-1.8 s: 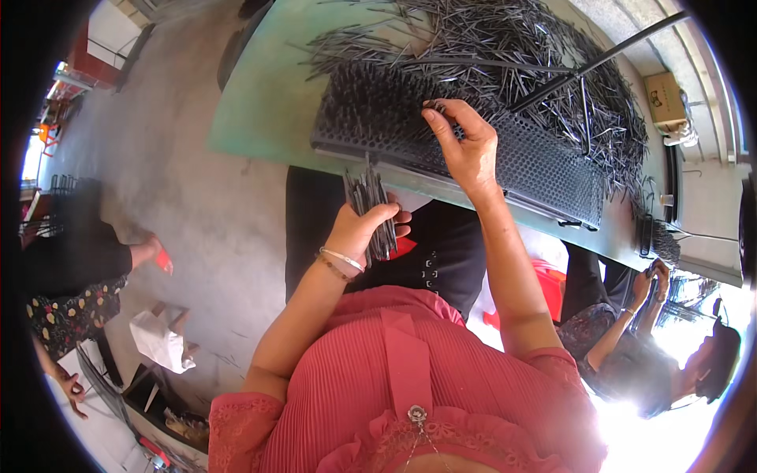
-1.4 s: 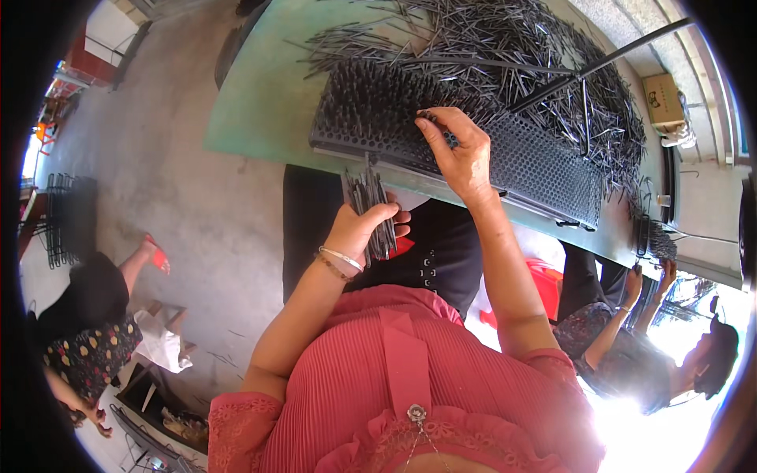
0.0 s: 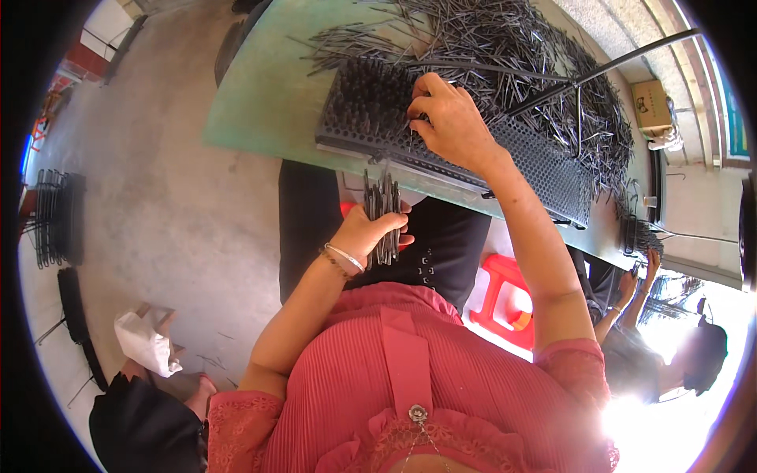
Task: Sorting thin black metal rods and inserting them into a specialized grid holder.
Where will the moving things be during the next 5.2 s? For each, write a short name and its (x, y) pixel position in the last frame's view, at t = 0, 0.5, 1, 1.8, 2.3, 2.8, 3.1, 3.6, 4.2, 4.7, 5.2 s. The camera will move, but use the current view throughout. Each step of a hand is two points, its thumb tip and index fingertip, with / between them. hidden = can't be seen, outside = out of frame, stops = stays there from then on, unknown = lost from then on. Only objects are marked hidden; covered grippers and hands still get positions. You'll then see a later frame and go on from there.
bundle of thin black metal rods: (383, 218) (381, 209) (373, 199) (381, 208) (376, 203) (370, 202) (380, 209) (378, 209) (380, 212) stops
few thin black metal rods: hidden hidden hidden hidden hidden (413, 190) (426, 110) (431, 119) hidden hidden hidden
left hand: (405, 217)/(407, 213) (402, 205)/(405, 202) (395, 195)/(399, 190) (400, 203)/(406, 197) (397, 202)/(398, 192) (391, 191)/(391, 185) (402, 203)/(404, 194) (403, 204)/(403, 196) (403, 207)/(404, 201) (403, 215)/(408, 204) (405, 215)/(410, 206)
right hand: (417, 124)/(417, 117) (420, 117)/(420, 117) (425, 97)/(428, 95) (430, 116)/(430, 109) (421, 144)/(424, 132) (420, 161)/(416, 156) (434, 110)/(435, 100) (439, 112)/(443, 102) (415, 129)/(417, 114) (427, 127)/(426, 116) (422, 135)/(421, 120)

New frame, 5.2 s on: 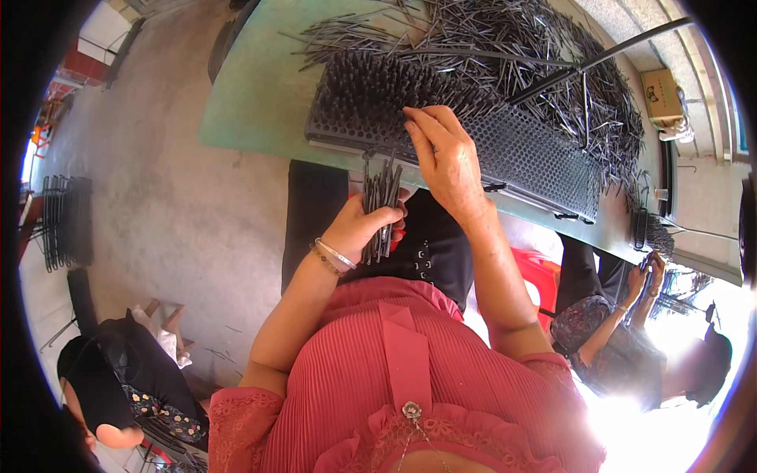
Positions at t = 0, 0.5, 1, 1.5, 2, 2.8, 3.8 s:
left hand: (400, 212)/(406, 201) (401, 208)/(407, 194) (405, 211)/(410, 194) (402, 209)/(408, 198) (397, 205)/(400, 194) (399, 200)/(401, 187) (392, 197)/(395, 188)
right hand: (414, 128)/(413, 112) (412, 117)/(413, 100) (401, 152)/(400, 148) (419, 103)/(420, 97) (402, 112)/(405, 103) (405, 166)/(404, 171) (412, 110)/(424, 91)

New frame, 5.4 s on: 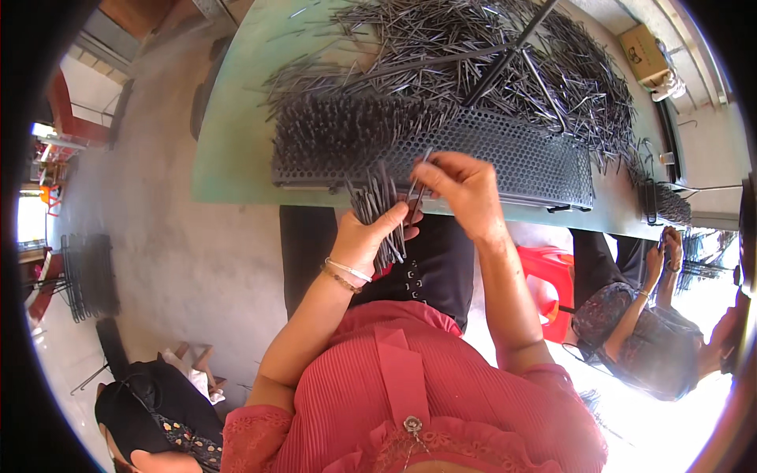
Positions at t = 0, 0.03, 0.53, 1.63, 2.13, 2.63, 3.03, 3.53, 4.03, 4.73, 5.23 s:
bundle of thin black metal rods: (380, 218) (378, 217) (391, 218) (386, 219) (386, 220) (390, 222) (388, 221) (387, 218) (404, 219) (402, 213) (407, 217)
few thin black metal rods: (418, 186) (424, 174) (414, 119) hidden hidden hidden hidden hidden hidden hidden hidden
left hand: (403, 208)/(406, 201) (403, 205)/(405, 200) (410, 208)/(415, 204) (403, 214)/(409, 204) (403, 213)/(410, 205) (407, 216)/(414, 210) (406, 214)/(411, 209) (408, 214)/(412, 205) (426, 221)/(428, 208) (418, 204)/(423, 201) (426, 207)/(429, 200)
right hand: (420, 170)/(417, 171) (428, 160)/(425, 158) (418, 120)/(421, 113) (421, 128)/(427, 118) (410, 138)/(409, 118) (410, 139)/(408, 120) (403, 135)/(400, 116) (414, 163)/(419, 154) (436, 162)/(432, 160) (446, 149)/(441, 152) (458, 111)/(465, 100)

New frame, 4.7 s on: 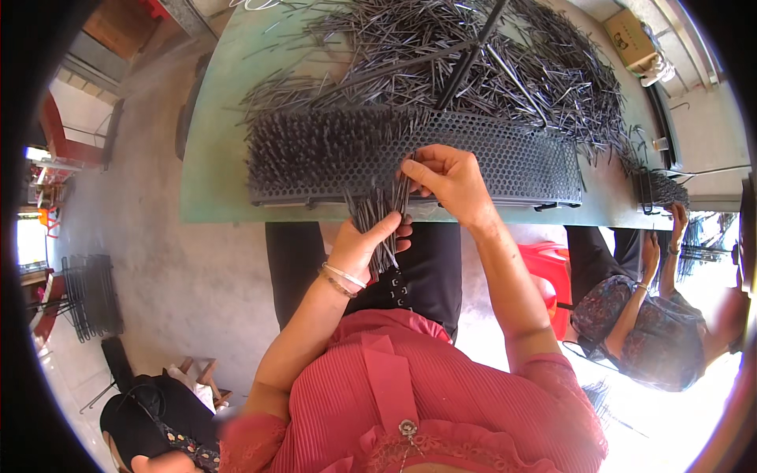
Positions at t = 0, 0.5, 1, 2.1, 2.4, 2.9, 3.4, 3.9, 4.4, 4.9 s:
bundle of thin black metal rods: (377, 225) (383, 228) (382, 229) (383, 223) (395, 224) stops
few thin black metal rods: hidden hidden hidden (411, 198) (450, 117) (429, 107) hidden hidden hidden hidden
left hand: (392, 214)/(398, 210) (400, 217)/(405, 209) (399, 221)/(404, 211) (404, 218)/(409, 205) (412, 218)/(417, 208) (410, 218)/(418, 210) (410, 220)/(415, 213) (409, 214)/(415, 208) (410, 208)/(416, 203) (413, 213)/(420, 211)
right hand: (415, 157)/(411, 159) (426, 116)/(432, 104) (420, 122)/(426, 109) (415, 176)/(412, 182) (459, 109)/(459, 99) (434, 108)/(438, 98) (431, 116)/(433, 106) (432, 148)/(433, 138) (452, 129)/(451, 121) (439, 106)/(443, 95)

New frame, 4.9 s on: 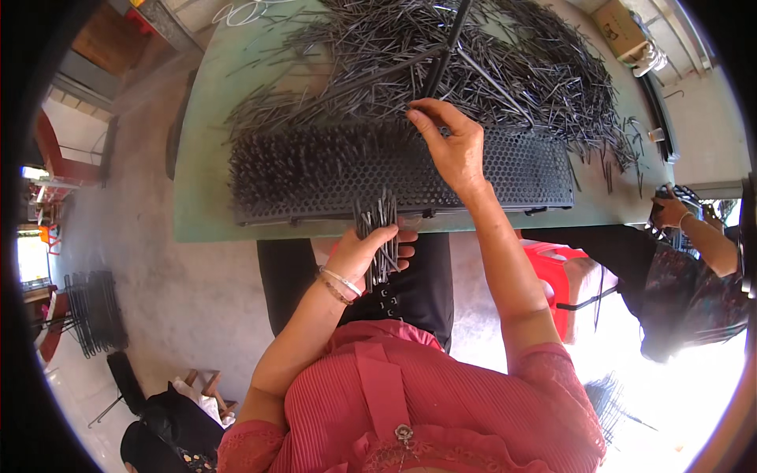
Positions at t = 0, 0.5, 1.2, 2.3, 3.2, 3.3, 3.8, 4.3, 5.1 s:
right hand: (413, 117)/(417, 105) (395, 137)/(397, 124) (398, 137)/(395, 122) (402, 134)/(395, 117) (387, 195)/(391, 190) (387, 200)/(390, 197) (388, 126)/(388, 114) (387, 135)/(388, 121) (385, 189)/(386, 186)

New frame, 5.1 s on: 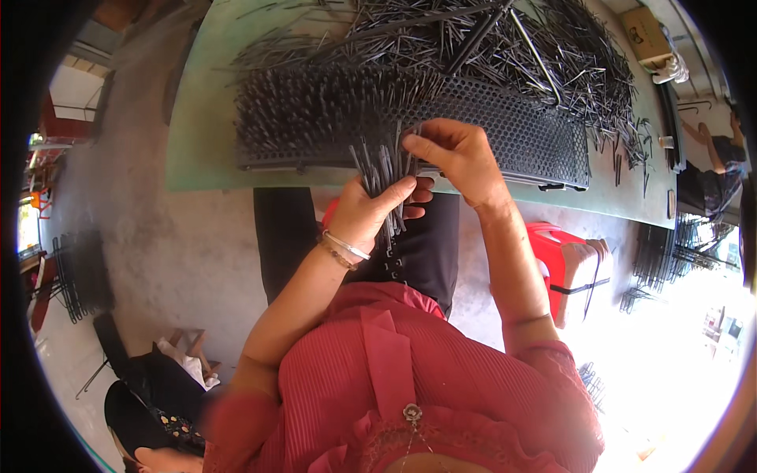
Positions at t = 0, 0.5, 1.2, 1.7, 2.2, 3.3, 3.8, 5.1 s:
bundle of thin black metal rods: (384, 187) (383, 187) (382, 185) (381, 187) (384, 187) (380, 187) (381, 186) (368, 188)
few thin black metal rods: hidden hidden hidden hidden hidden hidden (417, 133) (396, 101)
left hand: (408, 178)/(414, 171) (407, 178)/(413, 176) (403, 182)/(410, 176) (402, 184)/(411, 182) (403, 186)/(411, 183) (396, 184)/(401, 187) (403, 188)/(407, 196) (386, 180)/(388, 183)
right hand: (412, 139)/(411, 136) (427, 77)/(432, 62) (439, 84)/(444, 73) (441, 88)/(443, 79) (430, 94)/(431, 77) (425, 93)/(428, 75) (424, 106)/(423, 111) (397, 107)/(403, 91)

